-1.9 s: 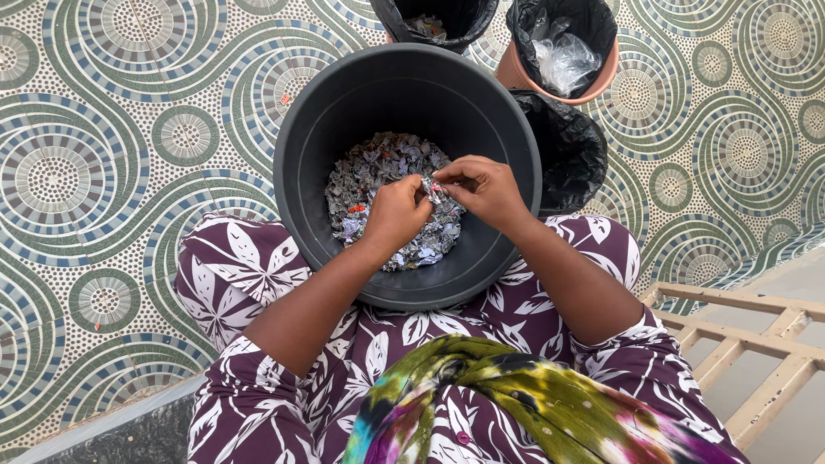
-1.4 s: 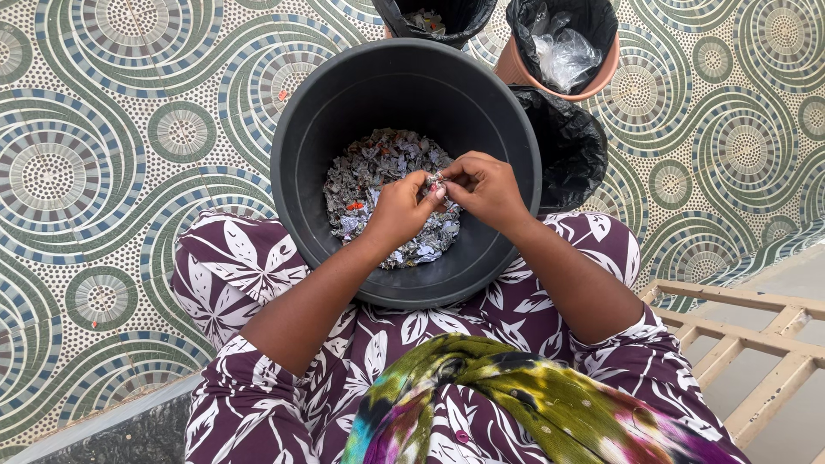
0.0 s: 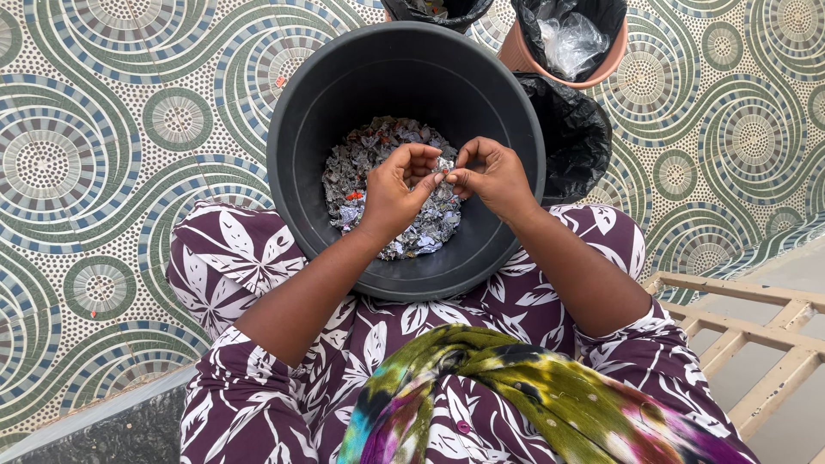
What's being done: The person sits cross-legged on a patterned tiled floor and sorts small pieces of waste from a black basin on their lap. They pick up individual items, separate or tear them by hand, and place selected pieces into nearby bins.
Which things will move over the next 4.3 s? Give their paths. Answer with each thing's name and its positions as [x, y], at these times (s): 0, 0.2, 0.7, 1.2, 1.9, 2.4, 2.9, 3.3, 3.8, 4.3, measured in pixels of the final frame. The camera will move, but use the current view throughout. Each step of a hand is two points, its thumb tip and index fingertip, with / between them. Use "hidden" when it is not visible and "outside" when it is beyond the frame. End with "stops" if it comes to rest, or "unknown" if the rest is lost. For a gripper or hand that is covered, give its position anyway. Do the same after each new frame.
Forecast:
small grey-white paper scrap: [443, 168] [445, 164] [452, 168] [455, 175] [454, 171] [442, 173] [446, 176] [456, 177] [621, 96] hidden
left hand: [439, 173]/[436, 153] [441, 172]/[439, 158] [446, 176]/[445, 167] [447, 184]/[447, 179] [449, 182]/[449, 172] [440, 177]/[440, 176] [442, 181]/[435, 161] [453, 188]/[435, 143] [447, 184]/[434, 152] [449, 375]/[450, 362]
right hand: [451, 169]/[458, 163] [451, 167]/[453, 167] [455, 172]/[452, 161] [450, 187]/[456, 169] [453, 181]/[459, 168] [454, 178]/[456, 177] [442, 198]/[456, 174] [461, 174]/[457, 164] [622, 99]/[635, 80] [461, 165]/[459, 153]

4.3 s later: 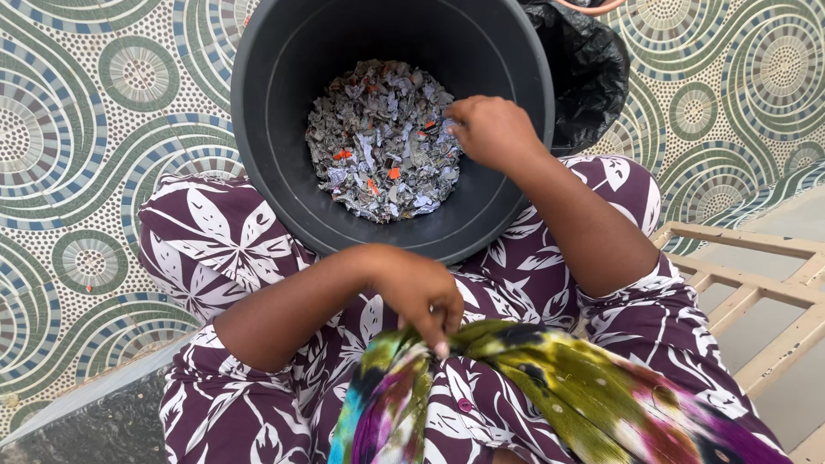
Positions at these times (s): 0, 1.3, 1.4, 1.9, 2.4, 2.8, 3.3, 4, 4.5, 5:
left hand: [440, 351]/[442, 336] outside outside [516, 405]/[554, 368] [548, 439]/[637, 365] [571, 453]/[616, 370] [506, 310]/[499, 292] [459, 195]/[441, 200] [611, 320]/[620, 262] outside/[678, 461]
right hand: [450, 127]/[448, 113] [422, 162]/[433, 141] [421, 159]/[433, 143] [424, 154]/[436, 139] [426, 149]/[440, 135] [421, 150]/[434, 137] [430, 144]/[434, 137] [428, 194]/[418, 182] [456, 162]/[439, 143] [456, 152]/[435, 140]

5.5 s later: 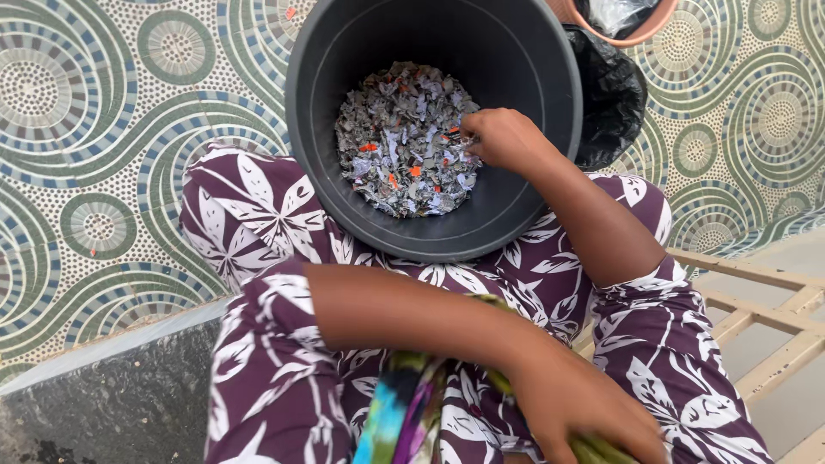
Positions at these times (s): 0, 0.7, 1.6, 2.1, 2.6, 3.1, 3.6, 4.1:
crumpled grey-lilac paper scrap: hidden [478, 127] [497, 125] [487, 132] [475, 132] [479, 128] [480, 133] [479, 141]
left hand: outside [479, 137]/[472, 110] [470, 134]/[464, 125] [474, 133]/[476, 132] [474, 139]/[474, 123] [480, 138]/[481, 119] [480, 145]/[479, 114] [481, 148]/[482, 106]
right hand: [470, 156]/[465, 136] [498, 130]/[495, 110] [518, 124]/[520, 108] [505, 138]/[495, 123] [496, 157]/[490, 119] [506, 134]/[506, 117] [497, 141]/[502, 127] [483, 152]/[481, 131]

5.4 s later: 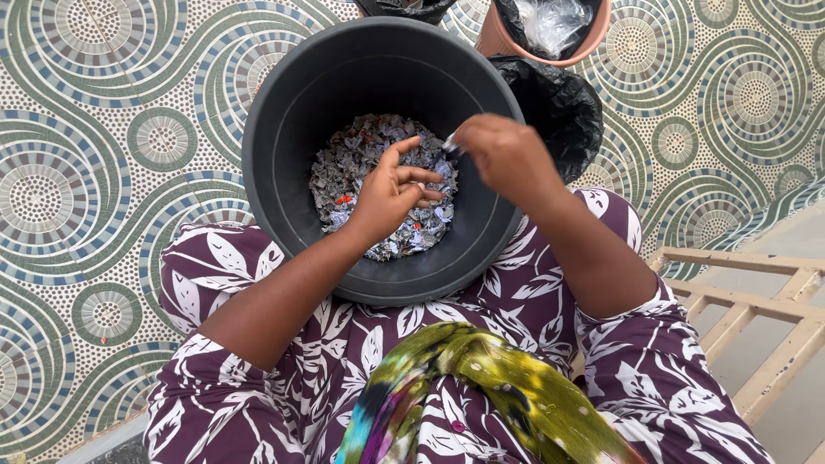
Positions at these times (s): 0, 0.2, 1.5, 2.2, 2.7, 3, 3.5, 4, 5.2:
crumpled grey-lilac paper scrap: [451, 143] [564, 97] hidden hidden hidden hidden hidden hidden hidden
white and orange paper scrap: hidden hidden hidden [434, 179] [435, 164] [447, 153] [419, 161] [431, 148] [425, 163]
left hand: [413, 185]/[414, 139] [410, 182]/[408, 140] [364, 197]/[368, 181] [433, 178]/[422, 171] [417, 170]/[410, 165] [417, 172]/[410, 164] [417, 164]/[412, 162] [405, 160]/[401, 150] [416, 173]/[418, 161]
right hand: [474, 145]/[461, 141] [567, 94]/[560, 83] [390, 260]/[377, 246] [424, 185]/[431, 174] [445, 161]/[438, 148] [458, 136]/[449, 123] [429, 171]/[419, 147] [440, 156]/[440, 142] [434, 164]/[432, 158]

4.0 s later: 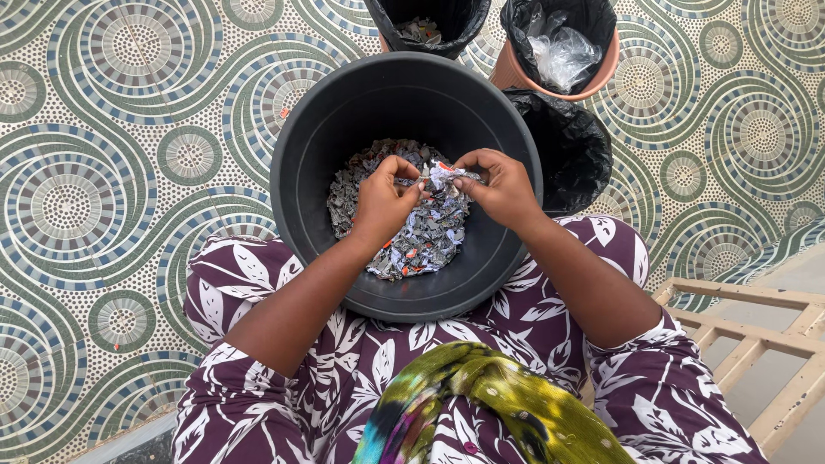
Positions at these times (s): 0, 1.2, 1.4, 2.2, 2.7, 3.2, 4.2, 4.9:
white and orange paper scrap: [445, 174] [439, 188] [433, 183] [435, 191] [434, 188] [440, 193] [565, 102] hidden
left hand: [420, 184]/[416, 175] [430, 198]/[432, 187] [423, 185]/[421, 176] [427, 194]/[429, 190] [439, 192]/[430, 177] [433, 200]/[435, 161] [424, 237]/[418, 195] [412, 254]/[397, 222]
right hand: [454, 182]/[454, 169] [447, 189]/[445, 183] [450, 191]/[440, 179] [445, 192]/[435, 177] [449, 192]/[436, 174] [441, 197]/[434, 178] [566, 104]/[570, 94] [440, 235]/[429, 214]

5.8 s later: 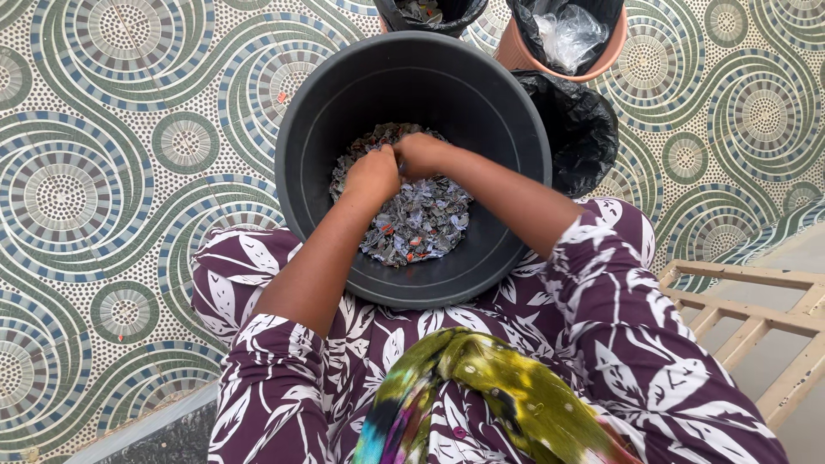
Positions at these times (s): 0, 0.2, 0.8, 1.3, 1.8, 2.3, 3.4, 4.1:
crumpled grey-white paper clump: hidden [421, 151] [453, 149] [455, 144] [449, 153] [441, 150] [443, 175] [449, 173]
left hand: [399, 180]/[386, 158] [417, 161]/[408, 150] [438, 159]/[433, 153] [444, 163]/[435, 150] [441, 158]/[432, 153] [436, 160]/[432, 146] [432, 172]/[434, 164] [443, 178]/[448, 168]
right hand: [399, 180]/[397, 165] [423, 167]/[426, 145] [460, 162]/[457, 148] [464, 155]/[462, 141] [454, 160]/[456, 153] [452, 164]/[455, 157] [448, 175]/[444, 161] [454, 169]/[453, 159]

